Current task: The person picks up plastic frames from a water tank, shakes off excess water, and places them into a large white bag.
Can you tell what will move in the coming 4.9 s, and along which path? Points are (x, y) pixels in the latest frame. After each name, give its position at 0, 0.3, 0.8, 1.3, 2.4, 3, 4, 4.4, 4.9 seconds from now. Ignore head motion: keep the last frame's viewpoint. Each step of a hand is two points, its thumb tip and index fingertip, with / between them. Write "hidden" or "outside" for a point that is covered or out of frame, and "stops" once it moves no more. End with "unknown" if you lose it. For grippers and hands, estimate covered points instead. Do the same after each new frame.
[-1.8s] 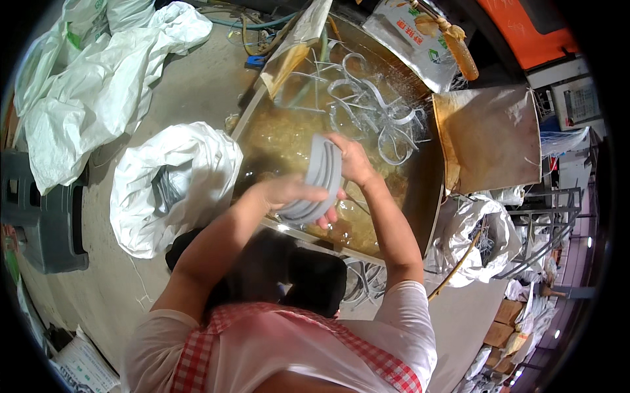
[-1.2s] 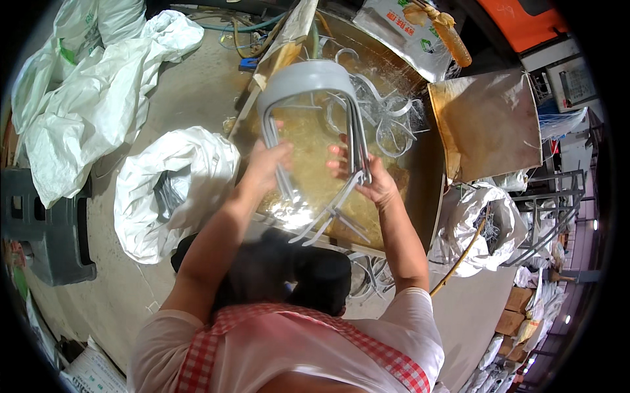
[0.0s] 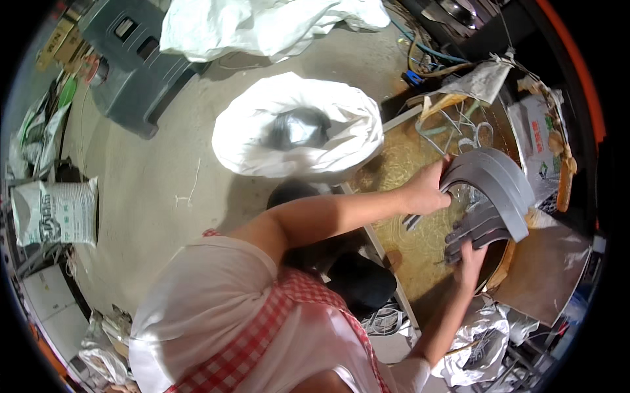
bunch of gray U-shaped plastic frames: (487, 192) (373, 79) (296, 123) hidden hidden hidden hidden hidden hidden
bunch of gray U-shaped plastic frames: hidden hidden hidden hidden (434, 141) (409, 156) (422, 148) (433, 155) (447, 173)
left hand: (450, 193)/(453, 152) (334, 107)/(325, 99) (288, 114)/(290, 112) (278, 143)/(275, 143) (403, 193)/(415, 174) (390, 176)/(384, 178) (411, 154)/(408, 163) (425, 169)/(419, 174) (430, 203)/(425, 205)
right hand: (466, 234)/(485, 214) (384, 126)/(402, 112) (371, 118)/(385, 102) (358, 110)/(367, 93) (426, 164)/(426, 158) (444, 200)/(448, 205) (461, 172)/(457, 170) (440, 205)/(437, 204) (435, 221)/(433, 221)

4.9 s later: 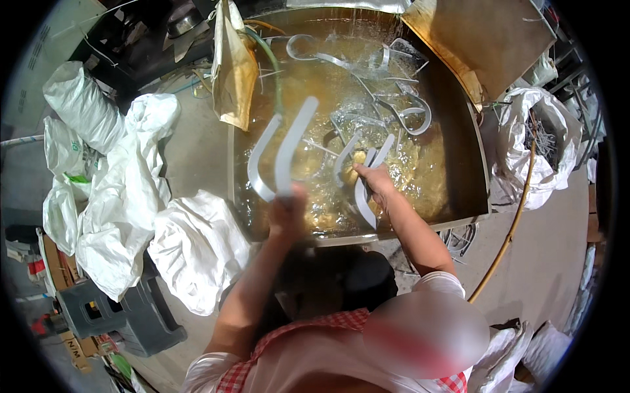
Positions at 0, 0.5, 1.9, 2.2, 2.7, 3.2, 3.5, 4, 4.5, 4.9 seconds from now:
bunch of gray U-shaped plastic frames: (280, 155) (310, 178) (295, 183) (287, 185) (272, 189) (248, 188) (240, 191) (254, 208) (279, 195) (289, 200)
left hand: (302, 192)/(304, 196) (326, 229)/(317, 213) (317, 215)/(309, 208) (300, 195)/(299, 190) (225, 182)/(277, 167) (232, 216)/(261, 189) (238, 222)/(257, 197) (221, 261)/(245, 231) (288, 188)/(298, 181) (243, 181)/(294, 170)
right hand: (356, 165)/(360, 163) (326, 153)/(312, 158) (351, 151)/(351, 152) (353, 148)/(356, 143) (325, 211)/(315, 210) (313, 210)/(305, 206) (310, 208)/(302, 200) (312, 164)/(301, 161) (344, 133)/(343, 125) (355, 202)/(338, 199)

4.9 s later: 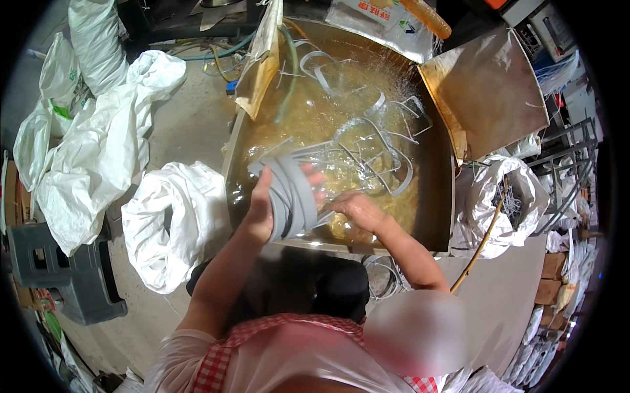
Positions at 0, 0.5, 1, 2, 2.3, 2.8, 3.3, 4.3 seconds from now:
bunch of gray U-shaped plastic frames: (290, 195) (294, 213) (312, 182) (274, 124) (270, 125) (273, 131) (220, 166) (110, 213)
bunch of thin gray plastic sprues: hidden hidden (327, 226) (317, 212) (342, 198) hidden hidden hidden
left hand: (264, 163)/(307, 168) (274, 200)/(329, 220) (255, 153)/(267, 148) (267, 167)/(257, 151) (252, 171)/(241, 154) (257, 173)/(244, 156) (198, 209)/(135, 181) (103, 221)/(86, 214)
right hand: (343, 212)/(329, 206) (303, 179)/(284, 150) (324, 159)/(322, 147) (345, 187)/(311, 174) (341, 187)/(344, 189) (492, 171)/(517, 153) (270, 180)/(273, 160) (215, 257)/(209, 253)

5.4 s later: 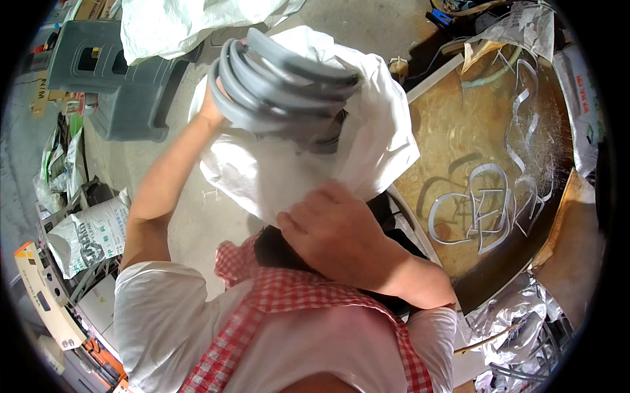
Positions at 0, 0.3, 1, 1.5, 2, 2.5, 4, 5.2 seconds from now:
bunch of gray U-shaped plastic frames: (281, 86) (276, 123) (275, 135) (257, 116) (280, 124) (265, 93) hidden hidden
bunch of gray U-shaped plastic frames: hidden hidden hidden hidden hidden hidden (543, 148) (510, 113)
large white woven bag with rolled rim: (305, 133) (289, 123) (280, 122) (268, 124) (281, 122) (287, 88) (296, 63) (296, 63)
left hand: (249, 76)/(251, 52) (268, 101)/(297, 92) (311, 141)/(315, 134) (298, 120)/(301, 112) (299, 107)/(300, 97) (251, 45)/(253, 35) (459, 202)/(466, 190) (427, 186)/(444, 166)
right hand: (303, 235)/(295, 221) (305, 232)/(294, 218) (312, 223)/(299, 213) (337, 217)/(318, 204) (365, 211)/(345, 191) (403, 163)/(384, 152) (516, 191)/(509, 188) (497, 128)/(496, 129)

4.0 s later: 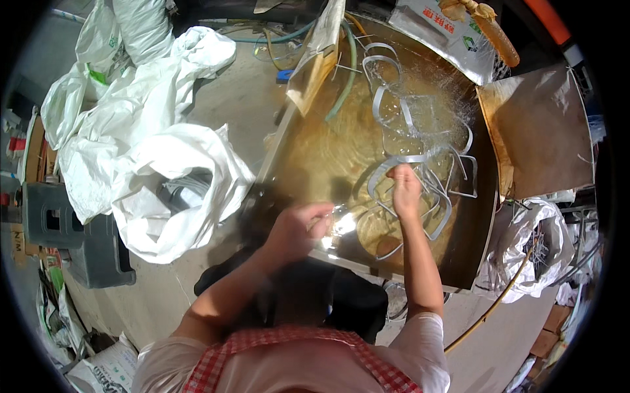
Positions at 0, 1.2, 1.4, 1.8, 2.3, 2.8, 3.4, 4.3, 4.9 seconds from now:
bunch of gray U-shaped plastic frames: (394, 110) (380, 105) (376, 137) (294, 189) (311, 172) (307, 169) (312, 183) (352, 195) (317, 174)
left hand: (324, 221)/(326, 208) (289, 228)/(294, 205) (301, 235)/(303, 216) (296, 229)/(298, 216) (295, 212)/(292, 211) (307, 166)/(318, 170) (332, 197)/(331, 193) (348, 224)/(353, 214) (312, 215)/(320, 193)
right hand: (395, 166)/(391, 170) (377, 127)/(378, 129) (378, 162)/(377, 160) (323, 221)/(315, 217) (350, 153)/(345, 155) (341, 214)/(342, 208) (398, 254)/(399, 246) (366, 185)/(369, 178) (396, 217)/(378, 222)

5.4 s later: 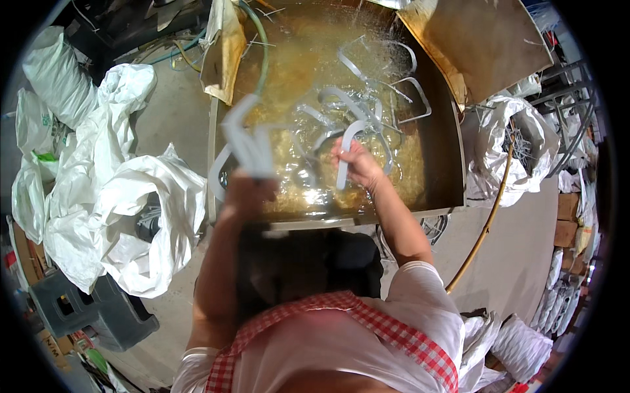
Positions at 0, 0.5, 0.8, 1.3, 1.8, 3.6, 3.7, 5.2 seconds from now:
bunch of gray U-shaped plastic frames: (246, 147) (276, 181) (279, 170) (279, 160) (271, 174) (258, 155) (256, 155) (282, 159)
left hand: (271, 182)/(266, 167) (298, 206)/(297, 192) (283, 165)/(292, 153) (296, 208)/(291, 197) (276, 220)/(272, 210) (276, 209)/(273, 187) (273, 208)/(271, 186) (317, 195)/(314, 173)
right hand: (337, 148)/(335, 142) (316, 173)/(316, 163) (321, 202)/(312, 200) (345, 96)/(349, 87) (335, 93)/(335, 81) (300, 142)/(292, 156) (298, 146)/(294, 157) (315, 176)/(309, 169)

